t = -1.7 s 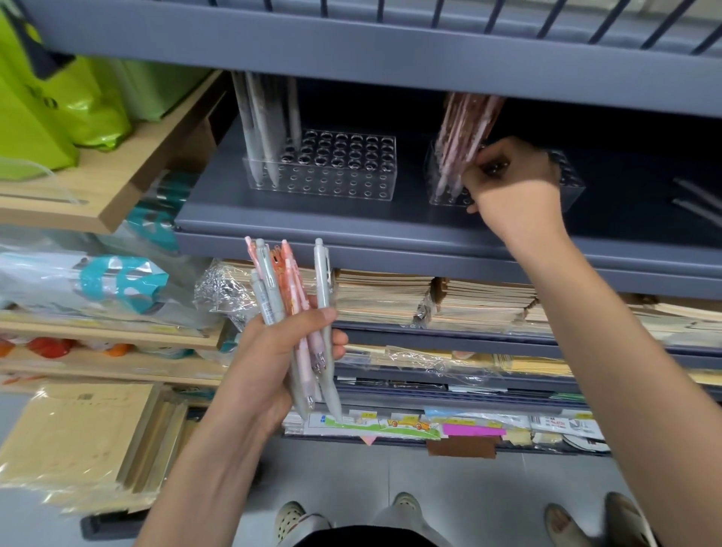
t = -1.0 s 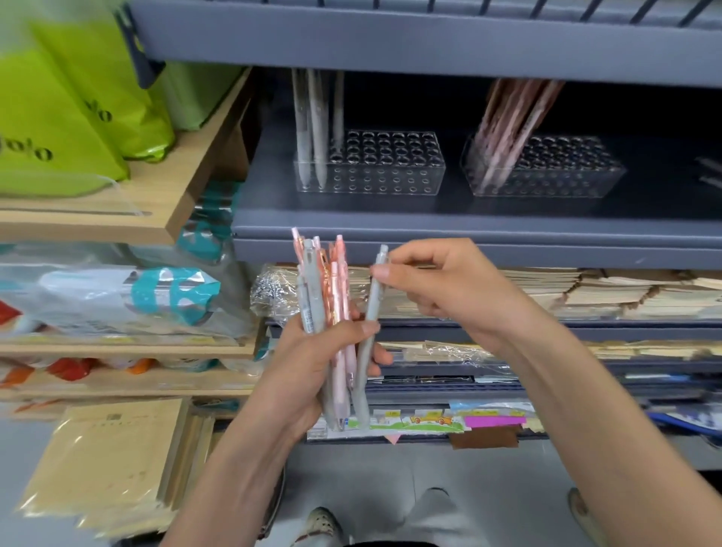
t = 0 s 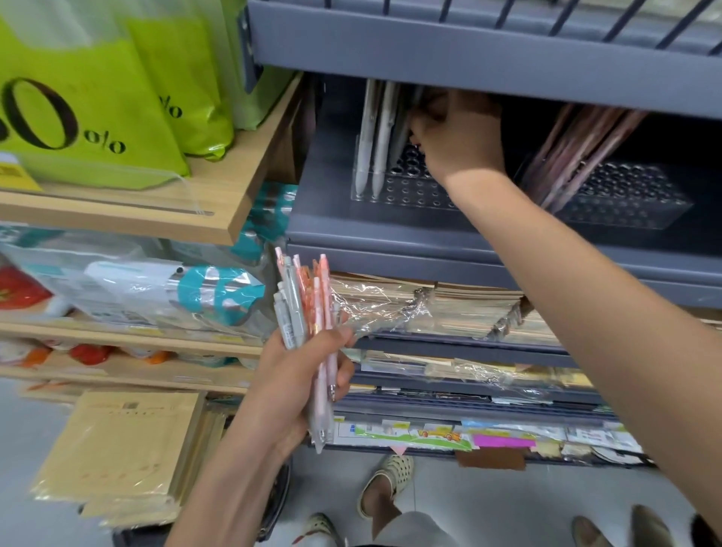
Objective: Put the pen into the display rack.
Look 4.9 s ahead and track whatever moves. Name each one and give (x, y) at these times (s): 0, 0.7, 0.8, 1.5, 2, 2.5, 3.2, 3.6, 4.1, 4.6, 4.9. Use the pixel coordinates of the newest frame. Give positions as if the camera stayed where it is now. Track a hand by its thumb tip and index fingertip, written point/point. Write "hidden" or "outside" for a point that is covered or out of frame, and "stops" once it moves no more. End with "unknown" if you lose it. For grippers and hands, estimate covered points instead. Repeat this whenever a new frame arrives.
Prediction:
bunch of gray and pink pens: (314, 344) (321, 347) (325, 348) (342, 342) (390, 335) (453, 325) (483, 332) (494, 334) (511, 330) (493, 336) (419, 330)
pink pen: (328, 324) (353, 322) (358, 323) (414, 281) (614, 204) (668, 146) hidden hidden hidden hidden hidden
gray pen: hidden hidden hidden (368, 361) (414, 349) (484, 334) (515, 338) (530, 338) (562, 344) (577, 253) (512, 256)
left hand: (355, 336)/(344, 314) (369, 338)/(356, 328) (373, 340)/(361, 329) (389, 336)/(381, 329) (424, 331)/(421, 323) (487, 320)/(481, 303) (520, 325)/(498, 308) (536, 325)/(512, 317) (539, 327)/(540, 322) (514, 332)/(543, 337) (461, 315)/(458, 318)
right hand: (413, 110)/(420, 110) (444, 154)/(430, 151) (433, 189)/(427, 194) (435, 239)/(424, 252) (591, 215)/(594, 205) (669, 157)/(661, 147) (597, 143)/(584, 126) (615, 144)/(595, 140) (578, 305)/(567, 301) (598, 215)/(589, 223) (554, 188)/(540, 203)

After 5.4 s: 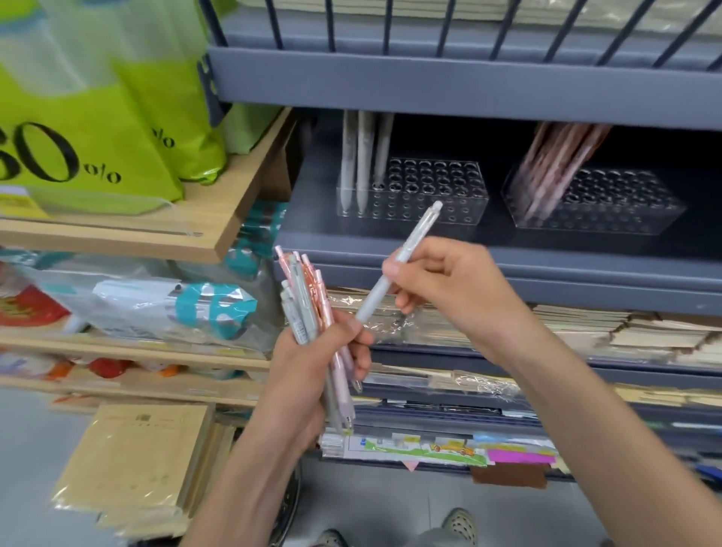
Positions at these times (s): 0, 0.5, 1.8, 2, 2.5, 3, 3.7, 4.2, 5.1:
bunch of gray and pink pens: (319, 337) (283, 348) (283, 337) (302, 336) (366, 339) (442, 340) (469, 345) (485, 347) (510, 339)
gray pen: (396, 265) (414, 138) (386, 156) stops
pink pen: hidden (296, 359) (313, 343) (332, 348) (430, 288) (690, 172) (568, 159) hidden hidden
pink pen: hidden hidden hidden hidden hidden (469, 316) (504, 321) (539, 324) (707, 170)
pink pen: hidden hidden (269, 304) (292, 301) (358, 301) (436, 304) (461, 309) (484, 314) (518, 309)
left hand: (363, 325)/(357, 327) (306, 315)/(317, 327) (319, 320)/(318, 325) (341, 324)/(337, 326) (404, 326)/(405, 319) (463, 319)/(466, 321) (491, 319)/(488, 323) (513, 321)/(517, 330) (531, 303)/(528, 306)
right hand: (389, 268)/(387, 273) (413, 137)/(415, 141) (385, 212)/(381, 231) (357, 277)/(359, 288) (442, 274)/(434, 274) (679, 190)/(687, 169) (591, 150)/(580, 138) (615, 157)/(606, 155) outside

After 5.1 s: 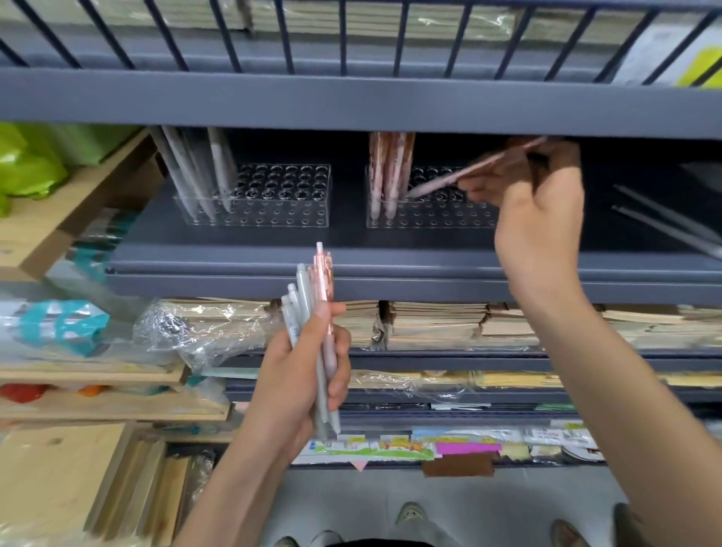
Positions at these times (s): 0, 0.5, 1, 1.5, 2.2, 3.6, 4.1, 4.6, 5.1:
bunch of gray and pink pens: (316, 341) (291, 347) (282, 351) (282, 347) (332, 341) (250, 368) (219, 366) (162, 380) (121, 377)
pink pen: (479, 167) (419, 160) (412, 164) (409, 168) (407, 170) hidden hidden hidden hidden
pink pen: (325, 310) (298, 310) (296, 307) (318, 313) (375, 310) (410, 172) stops
gray pen: hidden (294, 344) (286, 342) (290, 340) (338, 337) (284, 358) (259, 356) (209, 370) (237, 230)
pink pen: hidden hidden hidden (291, 308) (343, 304) (253, 335) (224, 334) (169, 343) (130, 338)
left hand: (326, 304)/(346, 306) (317, 313)/(313, 345) (299, 310)/(320, 324) (326, 319)/(316, 333) (373, 313)/(371, 329) (275, 337)/(284, 343) (244, 335)/(259, 341) (190, 349)/(205, 357) (146, 333)/(163, 345)
right hand: (517, 172)/(512, 162) (451, 140)/(442, 155) (439, 129)/(432, 154) (440, 134)/(433, 146) (379, 265)/(381, 274) (416, 122)/(423, 123) (424, 148)/(428, 149) (229, 313)/(232, 326) (249, 199)/(247, 207)

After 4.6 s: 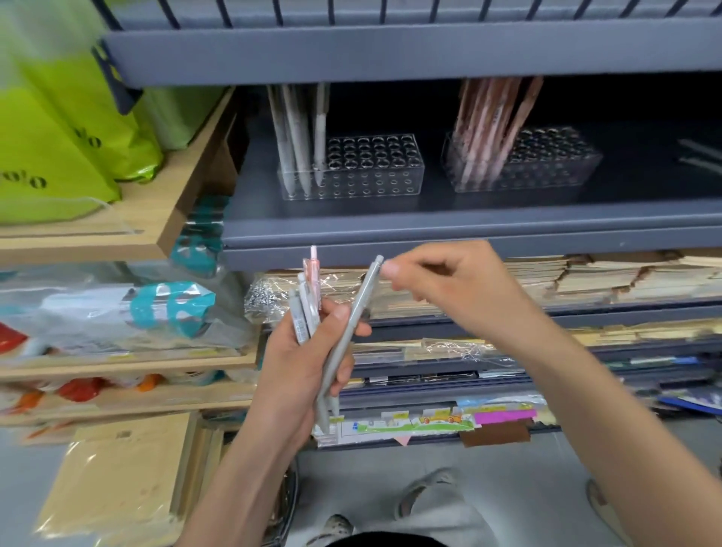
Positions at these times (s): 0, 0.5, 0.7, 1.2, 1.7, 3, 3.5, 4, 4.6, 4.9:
bunch of gray and pink pens: (314, 338) (272, 340) (263, 337) (238, 340) (236, 348) (390, 316) (443, 313) (473, 307) (460, 315) (451, 319)
gray pen: (350, 328) (368, 194) (368, 120) (316, 137) (316, 143) stops
pink pen: (315, 305) (274, 303) (265, 300) (247, 299) (245, 308) (463, 216) (597, 105) (525, 117) (507, 119) hidden
light gray pen: hidden hidden hidden hidden hidden (395, 313) (451, 305) (484, 294) (475, 303) (466, 305)
gray pen: hidden hidden hidden hidden hidden (381, 324) (440, 320) (470, 317) (455, 330) (445, 333)
left hand: (341, 307)/(342, 317) (293, 296)/(301, 309) (269, 293)/(287, 297) (245, 297)/(273, 303) (239, 302)/(261, 305) (403, 277)/(430, 283) (441, 279)/(451, 291) (473, 273)/(480, 260) (461, 290)/(469, 283) (459, 290)/(460, 291)
right hand: (383, 267)/(382, 281) (390, 159)/(386, 168) (402, 109)/(399, 114) (313, 85)/(326, 107) (310, 102)/(320, 114) (462, 223)/(457, 206) (605, 111)/(610, 101) (539, 103)/(542, 116) (512, 103)/(505, 100) (545, 105)/(533, 116)

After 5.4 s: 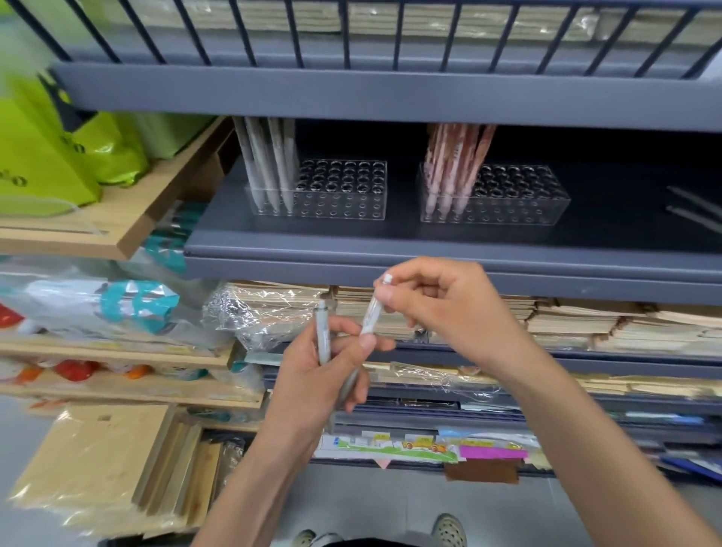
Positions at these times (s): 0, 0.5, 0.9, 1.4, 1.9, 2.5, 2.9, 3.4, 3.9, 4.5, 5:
light gray pen: (363, 338) (290, 307) (340, 184) (308, 141) (305, 153) (276, 151) (276, 151) (276, 151) hidden hidden hidden
gray pen: (325, 361) (235, 376) (215, 362) (215, 319) (217, 320) (227, 306) (272, 271) (341, 150) (311, 148) stops
left hand: (371, 340)/(363, 336) (265, 339)/(289, 341) (213, 307)/(236, 355) (217, 297)/(238, 295) (216, 300)/(240, 296) (226, 308)/(234, 296) (249, 314)/(256, 301) (256, 271)/(248, 240) stops
right hand: (379, 295)/(378, 292) (302, 306)/(292, 293) (348, 189)/(342, 181) (336, 138)/(323, 138) (313, 138)/(313, 134) (266, 215)/(272, 231) (293, 240)/(293, 238) (351, 153)/(347, 145) (320, 130)/(326, 138) (316, 146)/(320, 137) (315, 143)/(317, 137)

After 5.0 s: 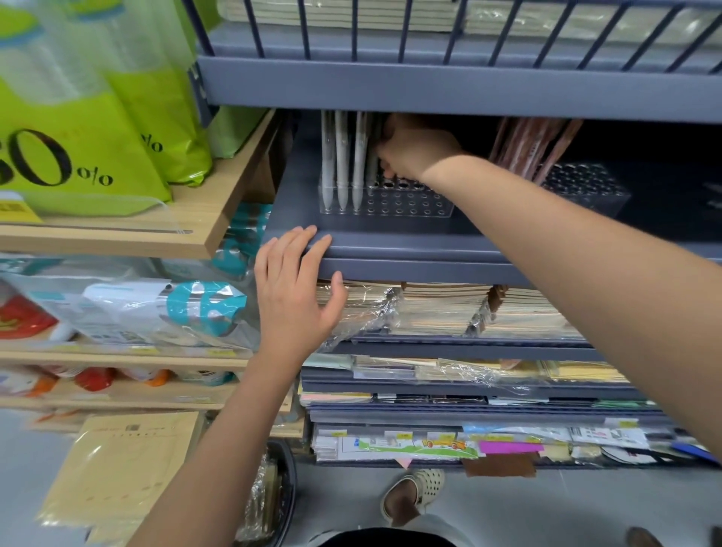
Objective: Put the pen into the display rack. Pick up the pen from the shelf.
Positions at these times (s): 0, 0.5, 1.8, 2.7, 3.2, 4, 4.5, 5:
left hand: (332, 266)/(322, 235) (332, 271)/(324, 238) outside outside outside outside outside outside
right hand: (386, 142)/(382, 136) (389, 138)/(386, 147) outside outside outside outside outside outside

